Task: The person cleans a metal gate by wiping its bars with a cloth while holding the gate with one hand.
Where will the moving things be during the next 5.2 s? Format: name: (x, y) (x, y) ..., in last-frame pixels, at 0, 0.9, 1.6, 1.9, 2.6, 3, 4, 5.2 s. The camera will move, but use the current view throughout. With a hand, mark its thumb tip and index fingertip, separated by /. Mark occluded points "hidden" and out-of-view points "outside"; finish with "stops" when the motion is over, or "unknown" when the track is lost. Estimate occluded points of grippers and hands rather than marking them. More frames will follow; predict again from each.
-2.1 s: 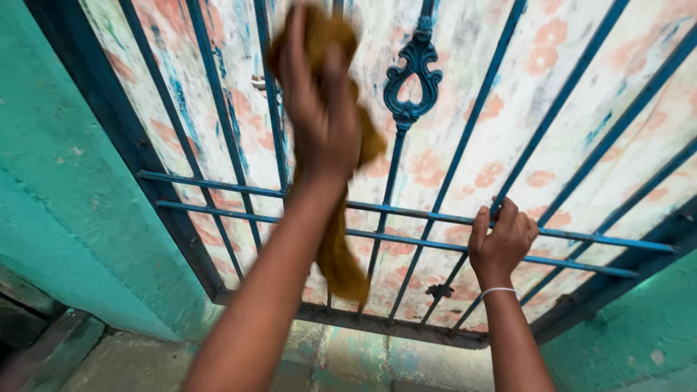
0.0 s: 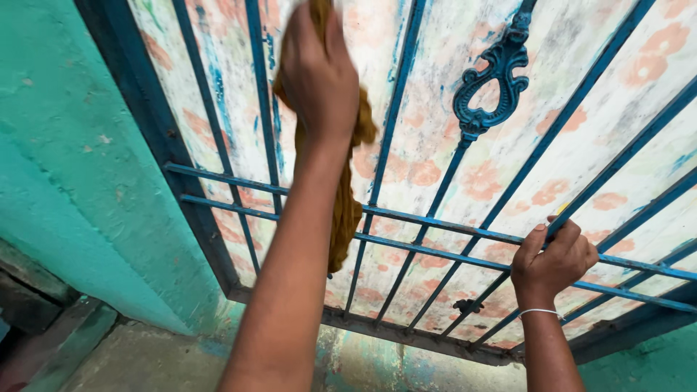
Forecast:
mustard yellow cloth: (346, 152) (238, 80) (279, 197) (248, 170) (237, 155) (243, 189) (527, 305) (492, 255)
left hand: (336, 19)/(322, 5) outside (259, 144)/(257, 143) (210, 80)/(198, 69) (206, 76)/(174, 67) (220, 152)/(204, 146) (415, 230)/(410, 206) (429, 231)/(411, 222)
right hand: (542, 226)/(550, 223) (548, 230)/(552, 229) (540, 236)/(545, 232) (541, 236)/(547, 232) (543, 235)/(549, 230) (539, 231)/(557, 229) (529, 281)/(594, 247) (483, 259)/(519, 221)

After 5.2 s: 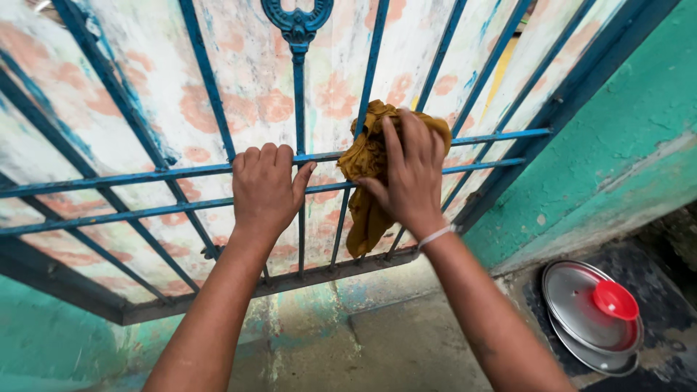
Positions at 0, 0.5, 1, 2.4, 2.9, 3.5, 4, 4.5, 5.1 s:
mustard yellow cloth: (376, 169) (377, 185) hidden (510, 62) (541, 60) (576, 57) (584, 31) (407, 78) (443, 112)
left hand: (310, 167)/(289, 164) (302, 170)/(289, 161) (306, 172)/(293, 159) (305, 180)/(297, 153) (308, 183)/(299, 158) (312, 180)/(303, 155) (308, 181)/(299, 155) (305, 179)/(298, 154) (300, 180)/(290, 156)
right hand: (371, 176)/(387, 126) (394, 157)/(408, 133) unknown

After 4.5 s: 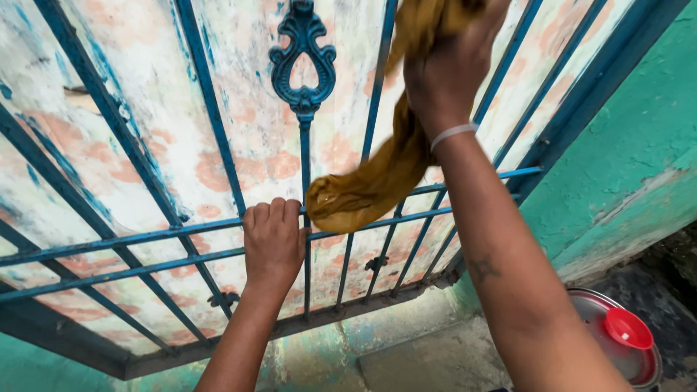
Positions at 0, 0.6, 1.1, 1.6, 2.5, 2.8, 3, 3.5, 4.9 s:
mustard yellow cloth: (394, 142) (429, 167) hidden hidden hidden (365, 122) (350, 131) (344, 198) (310, 149)
right hand: (408, 32)/(460, 4) (464, 138)/(467, 120) unknown

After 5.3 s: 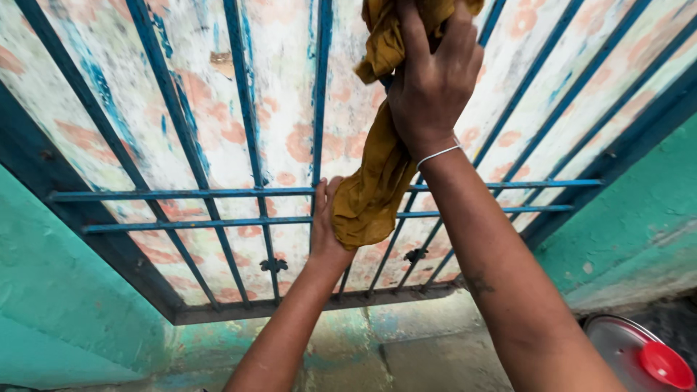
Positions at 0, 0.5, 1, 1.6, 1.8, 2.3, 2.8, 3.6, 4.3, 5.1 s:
mustard yellow cloth: (383, 131) (399, 150) (314, 159) (323, 209) (325, 218) (332, 220) (403, 240) (414, 221) (422, 225) (473, 206)
left hand: (365, 207)/(368, 184) (327, 192)/(314, 173) (325, 213)/(305, 180) (294, 221)/(284, 194) (281, 202)/(273, 171) (281, 210)/(280, 168) (284, 215)/(286, 178) (295, 224)/(283, 180) (295, 221)/(284, 178) (300, 219)/(287, 175)
right hand: (408, 50)/(406, 4) (404, 125)/(401, 99) (338, 23)/(339, 12) (358, 217)/(361, 196) (345, 215)/(341, 187) (340, 194)/(343, 178) (402, 225)/(406, 194) (429, 226)/(426, 194) (439, 195)/(434, 181) (475, 195)/(491, 162)

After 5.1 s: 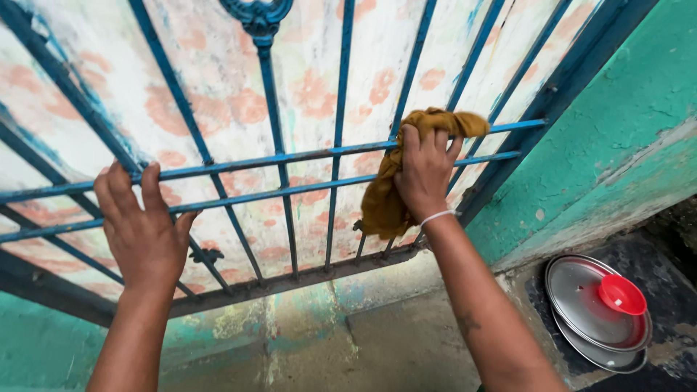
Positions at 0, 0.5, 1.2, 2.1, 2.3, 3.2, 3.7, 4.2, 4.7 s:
mustard yellow cloth: (397, 174) (402, 189) (443, 167) (477, 186) (495, 158) (470, 180) (497, 158) (486, 178) (398, 215)
right hand: (401, 161)/(409, 121) (410, 176)/(407, 142) (453, 146)/(458, 115) (496, 169)/(524, 117) (506, 156)/(539, 108) (506, 128)/(501, 128) (523, 151)/(542, 110) (508, 151)/(537, 120) (450, 173)/(455, 132)

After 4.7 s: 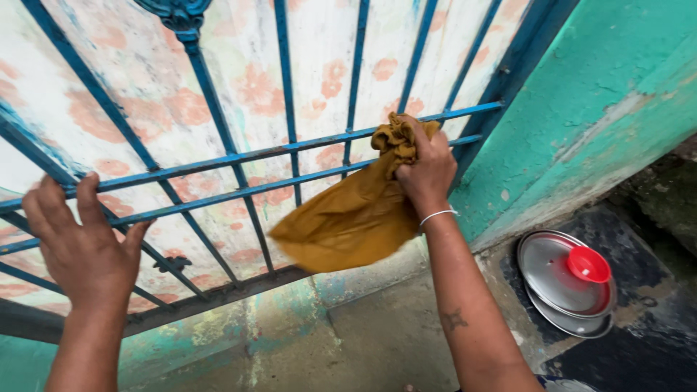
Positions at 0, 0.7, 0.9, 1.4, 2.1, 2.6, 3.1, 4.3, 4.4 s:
mustard yellow cloth: (359, 207) (453, 156) (452, 159) (463, 180) (443, 162) (438, 182) (429, 196) (333, 223) (321, 239)
left hand: (139, 228)/(92, 189) (155, 223)/(99, 186) (152, 213)/(86, 186) (146, 225)/(88, 185) (143, 232)/(93, 198) (144, 229)/(94, 194) stops
right hand: (406, 160)/(407, 118) (515, 111)/(561, 78) (468, 126)/(496, 89) (500, 140)/(509, 105) (456, 150)/(488, 105) (448, 160)/(462, 135) (454, 156)/(458, 129) (354, 207)/(352, 158) (361, 197)/(357, 155)

